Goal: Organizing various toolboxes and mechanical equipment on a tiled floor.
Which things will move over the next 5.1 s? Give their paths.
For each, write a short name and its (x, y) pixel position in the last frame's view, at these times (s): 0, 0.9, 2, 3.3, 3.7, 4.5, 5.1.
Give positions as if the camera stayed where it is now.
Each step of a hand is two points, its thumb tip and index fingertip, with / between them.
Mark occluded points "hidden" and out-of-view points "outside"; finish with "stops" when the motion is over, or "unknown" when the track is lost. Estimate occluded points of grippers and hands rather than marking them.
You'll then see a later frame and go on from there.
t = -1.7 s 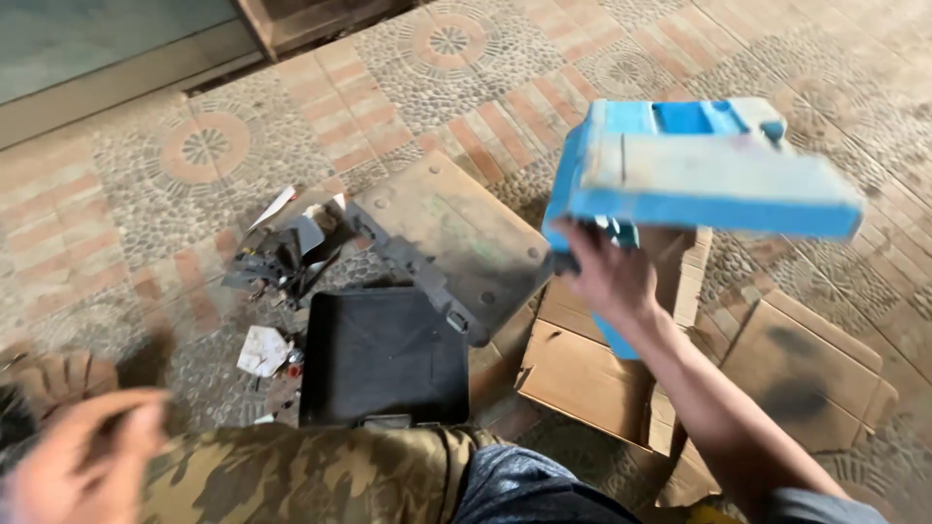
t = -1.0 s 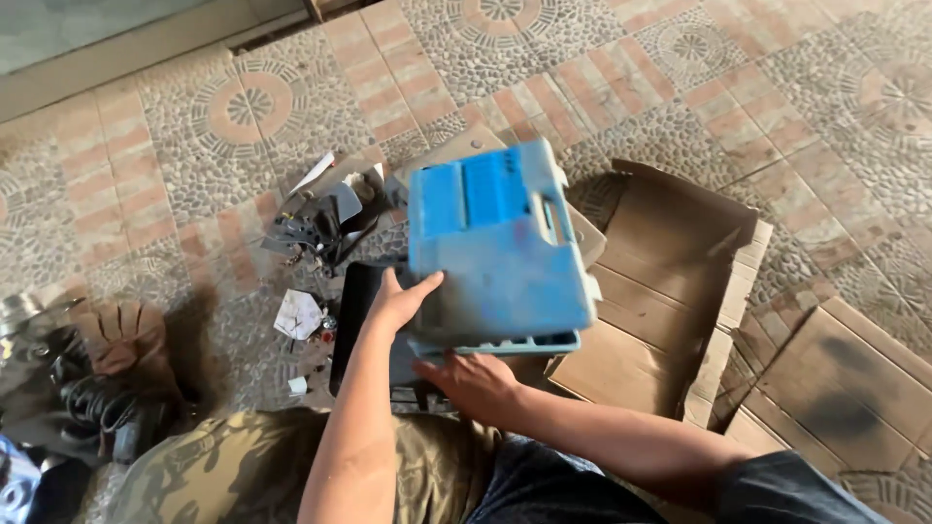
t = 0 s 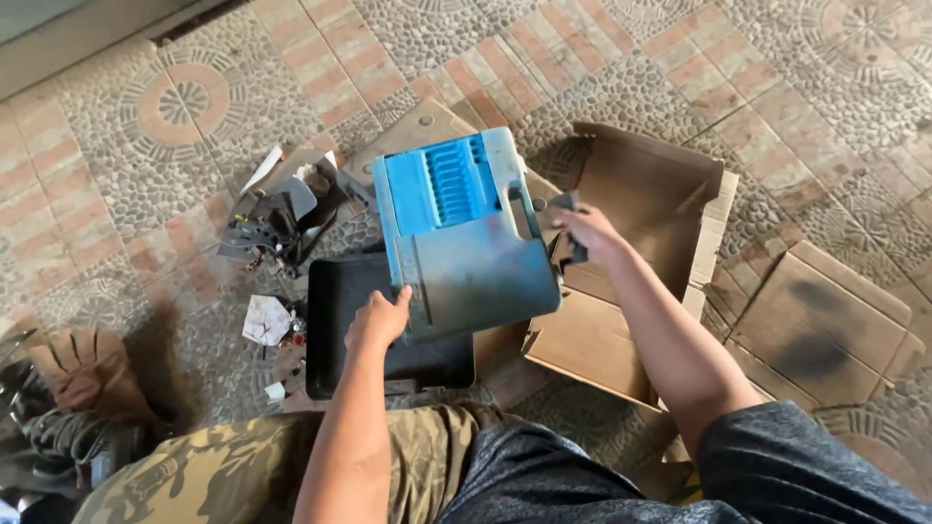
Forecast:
blue plastic tool case: (463, 233) (408, 275) (342, 314) (289, 335) (320, 307) (213, 417) (259, 477)
dusty dark gray tool case with green lettering: (419, 134) (419, 134) (419, 134) (449, 205) (427, 206) (396, 214) (410, 203)
small dark metal caliper-like tool: (569, 226) (433, 273) (495, 263) (548, 196) (516, 202) (422, 202) (433, 161)
left hand: (407, 289)/(379, 301) (406, 263)/(364, 268) (309, 305)/(312, 312) (275, 310)/(263, 323) (303, 302)/(287, 312) (95, 488)/(96, 518) outside
right hand: (555, 207)/(554, 216) (420, 292)/(438, 290) (473, 253)/(476, 266) (533, 200)/(546, 205) (512, 193)/(518, 193) (414, 219)/(423, 199) (430, 206)/(440, 140)

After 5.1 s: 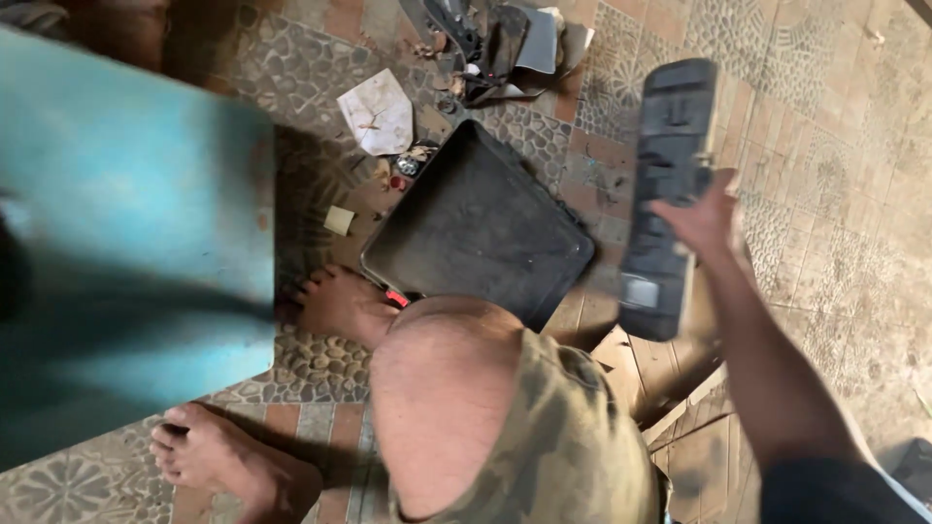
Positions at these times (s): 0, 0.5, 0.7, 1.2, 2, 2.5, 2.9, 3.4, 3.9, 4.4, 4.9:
blue plastic tool case: (131, 247) (100, 237) (75, 229) stops
dusty dark gray tool case with green lettering: (670, 201) (702, 228) (714, 218) (724, 230) (683, 262) (660, 281) (660, 283) (680, 240) (705, 207) (678, 236) (673, 276)
small dark metal caliper-like tool: (702, 178) (773, 219) (793, 212) (790, 205) hidden hidden hidden hidden (803, 188) (732, 212) (669, 233)
right hand: (650, 205)/(725, 169) (729, 247)/(753, 213) (744, 238)/(765, 212) (751, 241)/(762, 208) (697, 290)/(713, 249) (668, 325)/(691, 269) (672, 328)/(688, 267) (707, 262)/(737, 224) (772, 200)/(788, 180) (705, 264)/(732, 232) (625, 322)/(655, 281)

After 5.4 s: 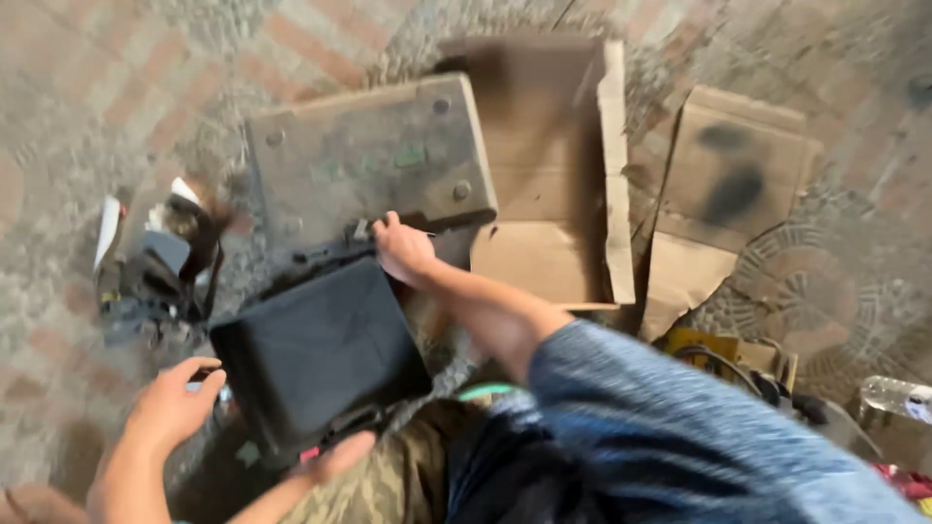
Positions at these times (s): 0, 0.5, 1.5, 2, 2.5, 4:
black tool case with red latch: (320, 357) (331, 333) outside outside outside outside
small dark metal caliper-like tool: (364, 230) hidden hidden outside outside outside
left hand: (225, 375)/(218, 364) (257, 413)/(255, 412) outside outside outside outside
right hand: (379, 246)/(379, 235) (402, 405)/(394, 405) outside outside outside outside

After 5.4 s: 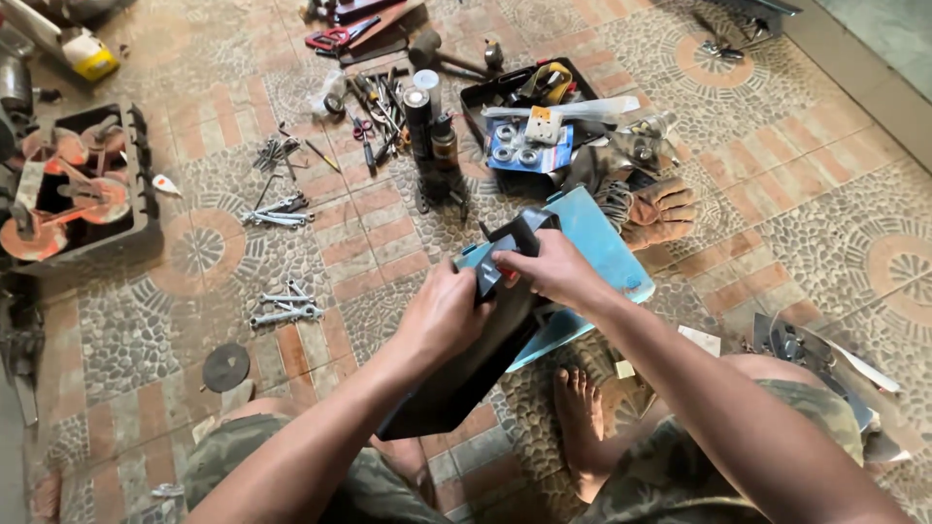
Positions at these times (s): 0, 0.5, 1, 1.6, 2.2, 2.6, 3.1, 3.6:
black tool case with red latch: (466, 342) (464, 292) (464, 309) (490, 269) (581, 223) (567, 205) (547, 203) (565, 219)
small dark metal caliper-like tool: (517, 236) (533, 209) (554, 196) (554, 190) (747, 106) (764, 114) (773, 127) (795, 103)
left hand: (489, 306)/(469, 288) (484, 286)/(462, 247) (504, 275)/(482, 272) (531, 268)/(501, 263) (428, 167)/(443, 201) (432, 179)/(460, 202) (410, 171)/(439, 174) (427, 193)/(461, 204)
right hand: (495, 256)/(506, 271) (506, 225)/(515, 240) (525, 210)/(536, 217) (527, 207)/(536, 209) (739, 138)/(708, 158) (737, 110)/(715, 141) (746, 111)/(698, 146) (776, 98)/(718, 130)

